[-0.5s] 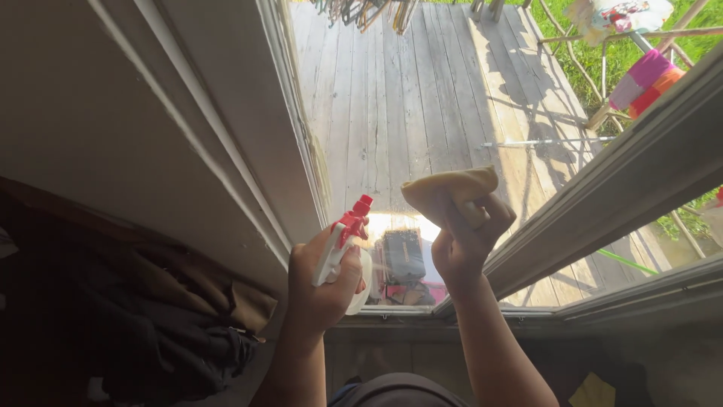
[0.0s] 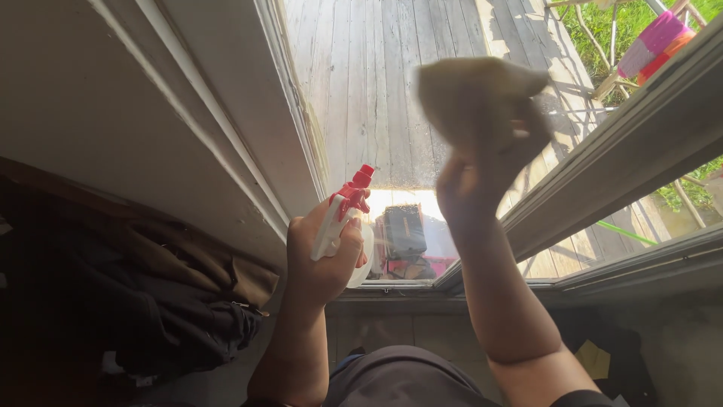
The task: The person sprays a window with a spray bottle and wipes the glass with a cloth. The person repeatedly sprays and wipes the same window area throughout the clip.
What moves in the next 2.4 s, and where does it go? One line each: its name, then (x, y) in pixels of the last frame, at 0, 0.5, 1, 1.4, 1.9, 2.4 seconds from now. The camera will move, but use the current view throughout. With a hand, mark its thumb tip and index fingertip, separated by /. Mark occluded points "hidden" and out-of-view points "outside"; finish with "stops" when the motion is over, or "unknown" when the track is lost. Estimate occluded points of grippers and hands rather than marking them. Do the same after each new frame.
yellow cleaning cloth: (474, 96) (469, 147) (437, 166) (484, 122) (419, 162) (473, 138)
left hand: (355, 232)/(365, 197) (352, 224)/(360, 236) (353, 224)/(361, 241) (353, 222)/(361, 238) (349, 224)/(359, 234) (346, 234)/(358, 206)
right hand: (484, 140)/(510, 96) (472, 166)/(470, 150) (452, 180)/(437, 164) (482, 139)/(479, 109) (435, 178)/(400, 168) (478, 161)/(458, 133)

